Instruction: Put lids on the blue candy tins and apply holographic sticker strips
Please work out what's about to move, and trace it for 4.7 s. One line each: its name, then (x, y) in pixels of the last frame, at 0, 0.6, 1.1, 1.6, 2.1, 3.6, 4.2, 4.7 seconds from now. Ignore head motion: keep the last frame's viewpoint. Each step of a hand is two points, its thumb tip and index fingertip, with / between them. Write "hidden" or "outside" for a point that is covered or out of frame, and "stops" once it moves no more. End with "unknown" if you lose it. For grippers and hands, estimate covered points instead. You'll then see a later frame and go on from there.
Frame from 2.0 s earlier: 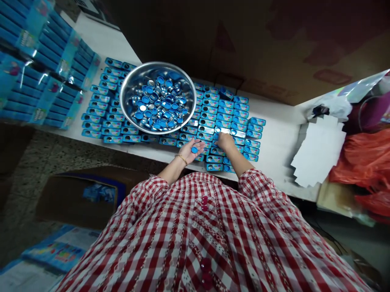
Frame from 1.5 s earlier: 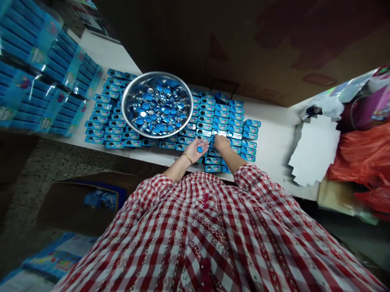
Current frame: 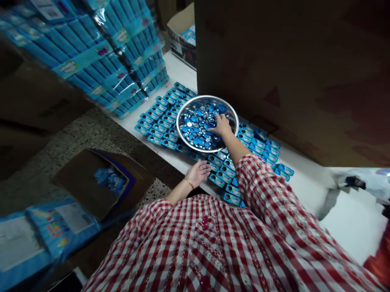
handful of blue lids: hidden (224, 133) (222, 174) (215, 179) (216, 185) (205, 193) (192, 182) (194, 178)
left hand: (200, 159)/(206, 162) (208, 153)/(216, 156) (222, 166)/(226, 169) (218, 172)/(218, 174) (222, 177)/(220, 180) (212, 189)/(212, 186) (200, 176)/(199, 176) (198, 173)/(201, 173)
right hand: (208, 130)/(215, 114) (218, 136)/(217, 131) (233, 176)/(230, 170) (231, 187)/(228, 184) (229, 188)/(232, 181) (213, 191)/(212, 185) (213, 180)/(213, 182) (214, 176)/(216, 169)

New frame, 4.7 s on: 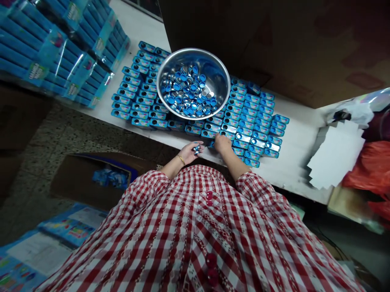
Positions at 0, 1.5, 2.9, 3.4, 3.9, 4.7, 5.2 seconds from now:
handful of blue lids: (196, 150) (203, 147) (205, 141) (206, 140) (209, 141) (212, 145) (207, 142)
left hand: (199, 144)/(202, 143) (206, 137)/(208, 140) (206, 137)/(207, 134) (209, 136)/(209, 132) (212, 134)/(212, 133) (218, 138)/(219, 137) (211, 132)/(211, 135)
right hand: (214, 143)/(215, 137) (221, 139)/(223, 135) (225, 131)/(225, 127) (223, 134)/(224, 128) unknown

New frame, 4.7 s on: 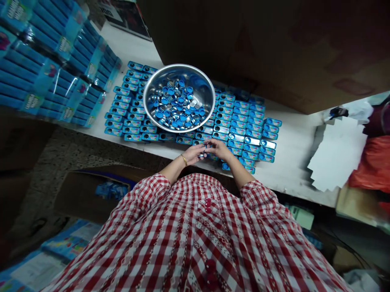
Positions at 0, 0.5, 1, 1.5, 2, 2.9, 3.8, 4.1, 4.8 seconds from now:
steel bowl of blue lids: (179, 98) (179, 98) (179, 98) (179, 98) (179, 98) (179, 98) (179, 98) (178, 100) (293, 149)
handful of blue lids: (203, 155) (198, 152) (197, 151) (203, 149) (195, 147) (195, 145) hidden hidden hidden
left hand: (208, 148)/(209, 146) (201, 143)/(201, 144) (199, 144)/(200, 142) (206, 142)/(206, 140) (197, 138)/(198, 139) (194, 137)/(198, 136) (173, 129)/(176, 130) (171, 121)/(173, 120) (260, 152)/(256, 141)
right hand: (204, 150)/(204, 146) (217, 134)/(218, 130) (216, 136)/(218, 129) (208, 139)/(207, 139) (217, 128)/(221, 122) unknown

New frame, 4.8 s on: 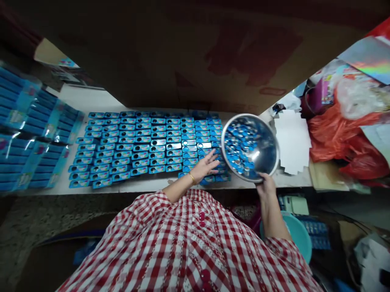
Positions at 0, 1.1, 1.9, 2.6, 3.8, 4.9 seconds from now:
steel bowl of blue lids: (250, 148) (264, 155) stops
handful of blue lids: hidden hidden (191, 163) (140, 172) (143, 169) (143, 165)
left hand: (216, 161)/(214, 151) (204, 160)/(202, 159) (192, 152)/(196, 154) (143, 160)/(145, 161) (147, 162)/(150, 158) (144, 159)/(147, 153)
right hand: (257, 172)/(260, 171) (242, 160)/(247, 153) (193, 160)/(186, 158) (170, 167)/(171, 162) (171, 159)/(175, 153) (170, 153)/(175, 145)

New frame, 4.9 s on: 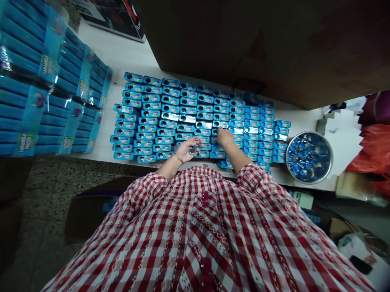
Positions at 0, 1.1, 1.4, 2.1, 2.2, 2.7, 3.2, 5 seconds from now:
handful of blue lids: (194, 150) (197, 144) (199, 145) (204, 146) (204, 145) (199, 137) (202, 133) hidden
left hand: (197, 144)/(199, 138) (194, 133)/(202, 132) (195, 132)/(205, 133) (203, 129)/(215, 133) (204, 129)/(214, 134) (200, 130)/(206, 129) (197, 123)/(209, 125) (231, 133)/(234, 134)
right hand: (214, 139)/(218, 131) (214, 132)/(218, 124) (215, 132)/(215, 125) (207, 142)/(202, 137) (206, 144)/(201, 138) (217, 123)/(218, 119) (210, 125)/(208, 122) (308, 160)/(305, 159)

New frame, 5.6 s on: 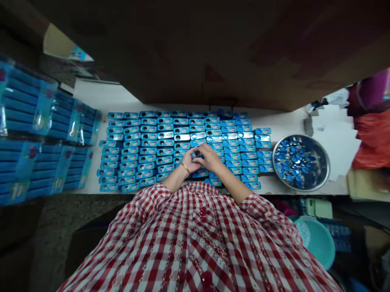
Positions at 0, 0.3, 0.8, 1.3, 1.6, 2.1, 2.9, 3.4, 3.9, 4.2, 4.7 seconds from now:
handful of blue lids: (197, 154) (190, 154) (184, 152) (184, 149) (185, 149) (190, 152) (187, 147) (188, 147) (182, 145) (184, 145) (185, 146)
left hand: (197, 148)/(197, 151) (190, 145)/(194, 147) (184, 145)/(188, 144) (183, 143)/(189, 141) (187, 144)/(190, 142) (192, 146)/(194, 144) (189, 137)/(189, 139) (190, 138)/(191, 139) (183, 139)/(187, 135) (185, 139)/(188, 135) (187, 137)/(190, 136)
right hand: (194, 159)/(192, 154) (195, 153)/(190, 149) (213, 133)/(212, 133) unknown

